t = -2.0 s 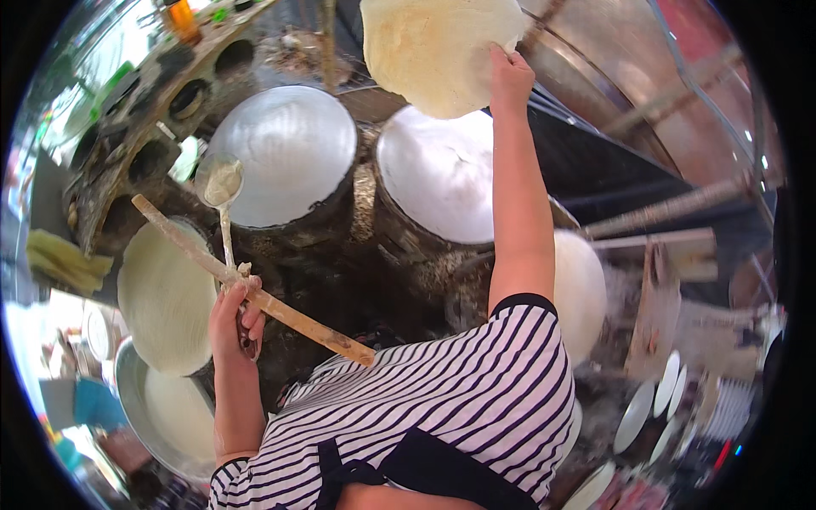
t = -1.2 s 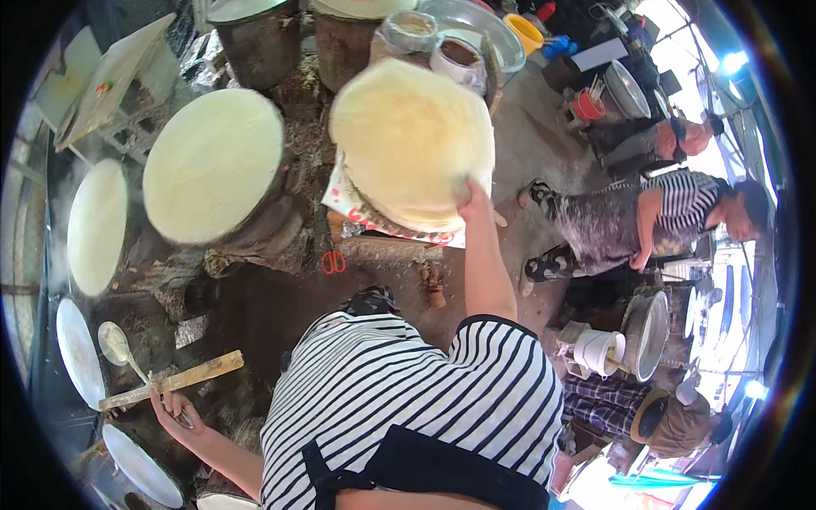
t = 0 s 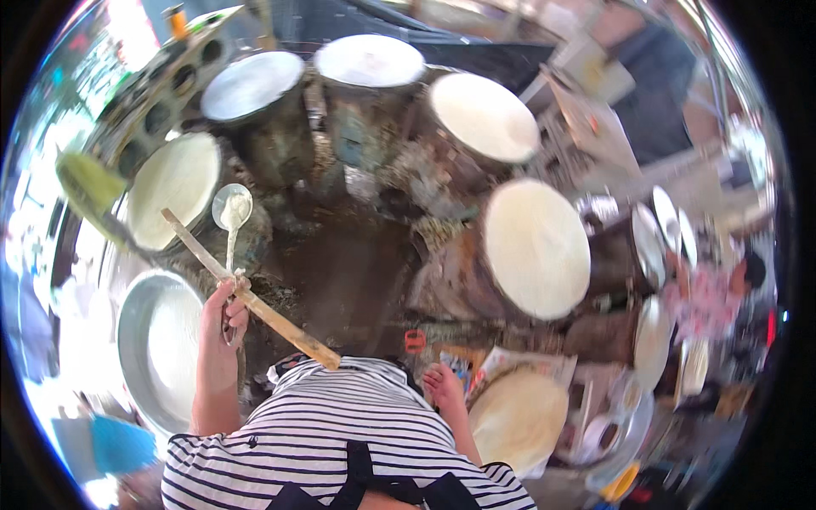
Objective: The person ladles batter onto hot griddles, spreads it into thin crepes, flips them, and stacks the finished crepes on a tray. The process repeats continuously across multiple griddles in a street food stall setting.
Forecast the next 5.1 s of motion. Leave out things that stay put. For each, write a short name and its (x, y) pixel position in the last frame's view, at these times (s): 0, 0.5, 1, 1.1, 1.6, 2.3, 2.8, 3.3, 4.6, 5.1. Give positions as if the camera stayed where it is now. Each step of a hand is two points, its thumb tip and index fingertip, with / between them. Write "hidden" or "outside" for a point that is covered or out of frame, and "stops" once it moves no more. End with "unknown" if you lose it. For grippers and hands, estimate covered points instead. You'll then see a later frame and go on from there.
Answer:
large round golden crepe: (172, 190) (172, 190) (172, 190) (172, 190) (172, 190) (172, 190) (167, 203) (141, 189) (539, 410) (543, 382)
metal ladle: (231, 251) (166, 344) (180, 333) (183, 320) (192, 322) (200, 354) (200, 361) (197, 366) hidden hidden
long flat wooden spreader stick: (246, 296) (197, 358) (208, 342) (211, 327) (225, 318) (208, 328) (221, 352) (216, 362) (252, 346) (241, 372)
left hand: (227, 280)/(240, 283) (177, 362)/(179, 353) (192, 355)/(193, 343) (193, 339)/(193, 326) (210, 335)/(208, 326) (213, 345)/(222, 342) (215, 354)/(218, 354) (211, 361)/(215, 357) (254, 351)/(255, 343) (209, 354)/(214, 350)
right hand: (443, 360)/(432, 366) (338, 148)/(343, 151) (312, 63)/(309, 64) (315, 64)/(314, 67) (303, 79)/(303, 84) (243, 313)/(248, 317) (201, 239)/(186, 230) (159, 158)/(164, 155) (523, 449)/(522, 443) (506, 446)/(511, 449)

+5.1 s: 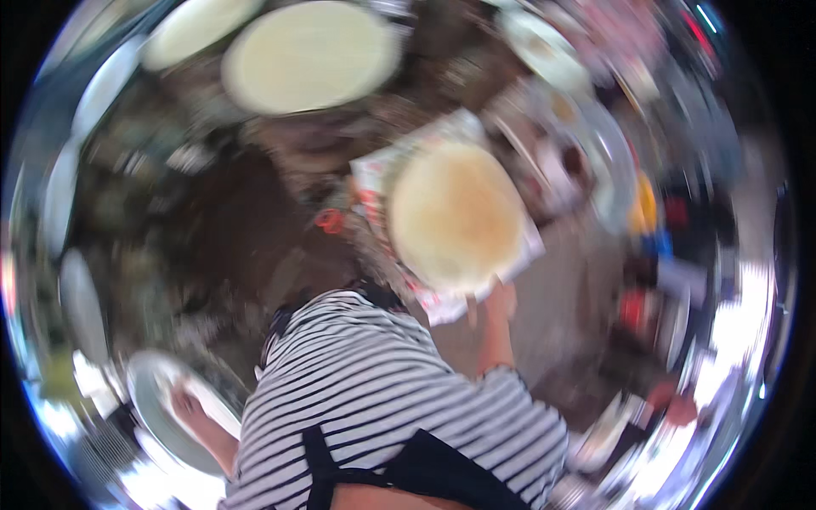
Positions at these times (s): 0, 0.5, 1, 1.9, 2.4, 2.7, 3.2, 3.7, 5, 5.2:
metal ladle: hidden (189, 409) (202, 414) (271, 490) (283, 440) (281, 448) (275, 494) (116, 366) (69, 214) (50, 207)
long flat wooden spreader stick: (183, 378) (201, 400) (178, 348) (185, 344) (217, 367) (218, 373) (215, 366) (182, 256) (178, 173) (172, 174)
left hand: (165, 383)/(168, 377) (202, 401)/(206, 399) (225, 407)/(222, 416) (269, 479)/(268, 470) (281, 440)/(282, 434) (287, 447)/(285, 444) (292, 500)/(292, 494) (123, 397)/(128, 386) (64, 224)/(73, 222) (46, 214)/(52, 210)
right hand: (483, 283)/(492, 282) (212, 366)/(216, 366) (203, 338)/(210, 340) (206, 322)/(214, 323) (244, 358)/(252, 359) (243, 365)/(252, 366) (250, 363)/(257, 364) (219, 268)/(223, 275) (201, 187)/(204, 196) (194, 185)/(197, 194)

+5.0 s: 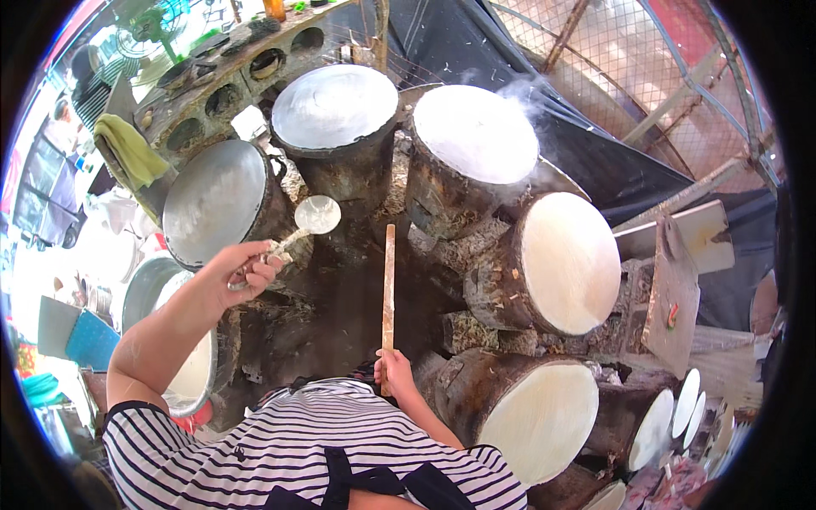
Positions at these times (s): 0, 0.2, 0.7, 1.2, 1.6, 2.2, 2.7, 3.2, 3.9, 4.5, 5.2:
metal ladle: (283, 244) (279, 170) (277, 84) (201, 219) (131, 321) (170, 498) (163, 458) (177, 482) (169, 483) (169, 476) (162, 406)
long flat wooden spreader stick: (389, 307) (386, 300) (389, 297) (380, 302) (363, 285) (340, 319) (199, 429) (181, 408) (185, 427) (205, 360) (190, 317)
left hand: (267, 242)/(278, 261) (268, 165)/(277, 181) (279, 96)/(278, 113) (185, 237)/(193, 249) (127, 351)/(141, 352) (181, 505)/(187, 503) (181, 463)/(183, 464) (188, 486)/(189, 482) (183, 488)/(186, 487) (180, 480)/(185, 480) (185, 423)/(181, 420)
right hand: (385, 351)/(378, 355) (384, 344)/(377, 347) (386, 337)/(380, 341) (385, 339)/(380, 344) (376, 332)/(370, 338) (384, 355)/(390, 357) (214, 433)/(220, 436) (189, 418)/(184, 408) (204, 432)/(206, 430) (240, 370)/(232, 357) (200, 308)/(202, 305)

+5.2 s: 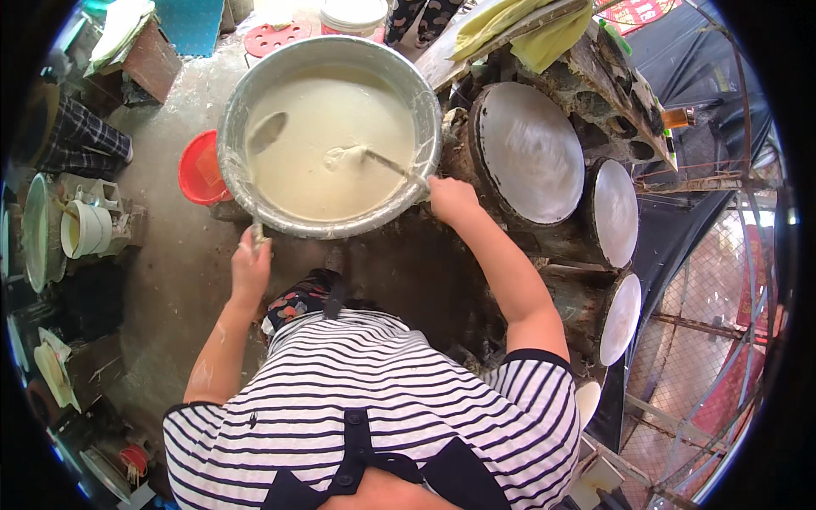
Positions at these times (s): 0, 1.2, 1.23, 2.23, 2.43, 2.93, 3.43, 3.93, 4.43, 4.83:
metal ladle: (256, 191) (368, 175) (370, 169) (345, 187) (353, 190) (360, 123) (332, 171) (508, 157) (681, 329) (644, 352)
long flat wooden spreader stick: (411, 176) (438, 182) (442, 178) (425, 182) (410, 191) (478, 137) (502, 141) (541, 272) (584, 364) (579, 375)
left hand: (268, 241)/(260, 228) (359, 178)/(361, 185) (358, 175)/(360, 182) (353, 207)/(351, 218) (358, 205)/(357, 217) (337, 143)/(334, 166) (304, 188)/(304, 205) (450, 170)/(472, 194) (682, 315)/(679, 321) (641, 348)/(637, 348)
right hand: (438, 193)/(437, 189) (468, 198)/(459, 195) (474, 196)/(463, 191) (449, 199)/(448, 200) (436, 206)/(435, 207) (528, 179)/(513, 157) (517, 219)/(524, 201) (511, 300)/(509, 295) (566, 372)/(563, 368) (563, 378)/(561, 375)

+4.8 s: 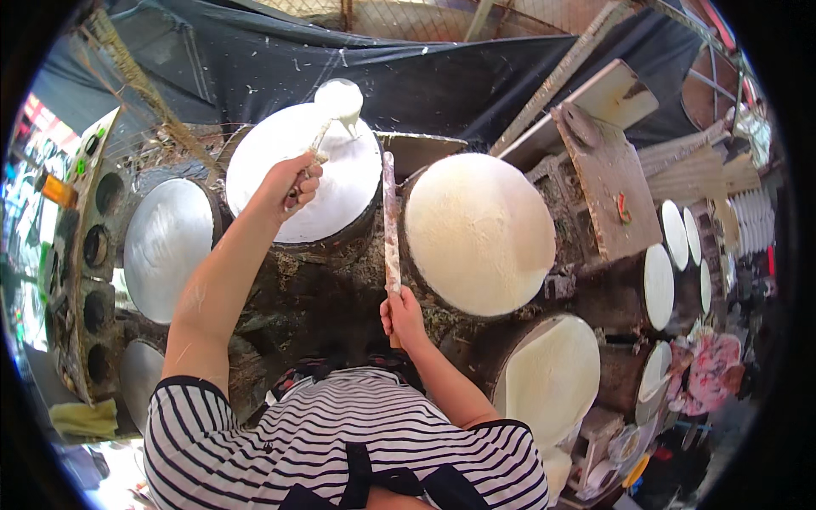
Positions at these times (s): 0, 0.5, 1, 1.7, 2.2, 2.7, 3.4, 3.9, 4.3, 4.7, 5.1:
metal ladle: (319, 138) (328, 158) (303, 146) (270, 140) (250, 169) (219, 176) (216, 185) (199, 199) (194, 209) (191, 213) (184, 222)
long flat wooden spreader stick: (391, 249) (371, 225) (353, 195) (338, 164) (329, 159) (337, 153) (303, 164) (302, 169) (307, 146) (310, 144) (312, 166)
left hand: (311, 154)/(311, 167) (312, 199)/(309, 180) (292, 192)/(287, 170) (277, 188)/(272, 176) (262, 217)/(263, 209) (236, 215)/(238, 225) (234, 221)/(238, 228) (220, 232)/(226, 238) (215, 243)/(221, 248) (210, 246)/(216, 253) (206, 258)/(212, 262)
right hand: (392, 293)/(386, 296) (361, 266)/(360, 263) (347, 236)/(351, 220) (343, 204)/(348, 191) (334, 198)/(340, 183) (337, 197)/(343, 181) (330, 196)/(325, 186) (333, 186)/(325, 179) (338, 163)/(330, 155) (347, 159)/(335, 154) (363, 159)/(348, 158)

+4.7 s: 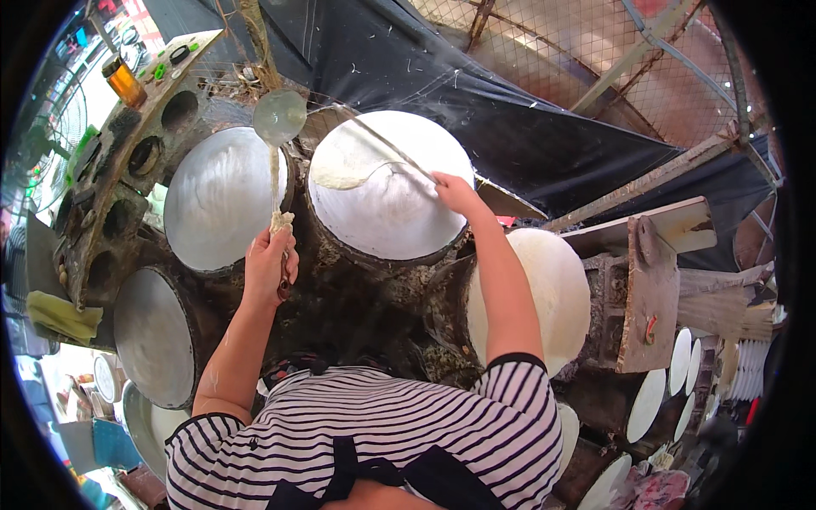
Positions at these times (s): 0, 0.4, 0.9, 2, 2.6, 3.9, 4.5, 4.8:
metal ladle: (275, 185) (264, 190) (254, 214) (258, 234) (291, 251) (326, 215) (312, 198) (336, 202)
long flat wooden spreader stick: (408, 159) (403, 182) (414, 208) (358, 269) (351, 270) (426, 247) (458, 182) (445, 212)
left hand: (284, 227)/(288, 236) (275, 237)/(280, 244) (264, 259)/(269, 266) (261, 276)/(263, 284) (294, 290)/(296, 299) (320, 254)/(318, 266) (306, 240)/(308, 247) (324, 242)/(322, 252)
right hand: (438, 190)/(427, 179) (455, 197)/(439, 190) (468, 223)/(465, 214) (353, 286)/(338, 296) (353, 287)/(345, 304) (426, 297)/(438, 275) (459, 228)/(470, 208) (430, 265)/(449, 239)

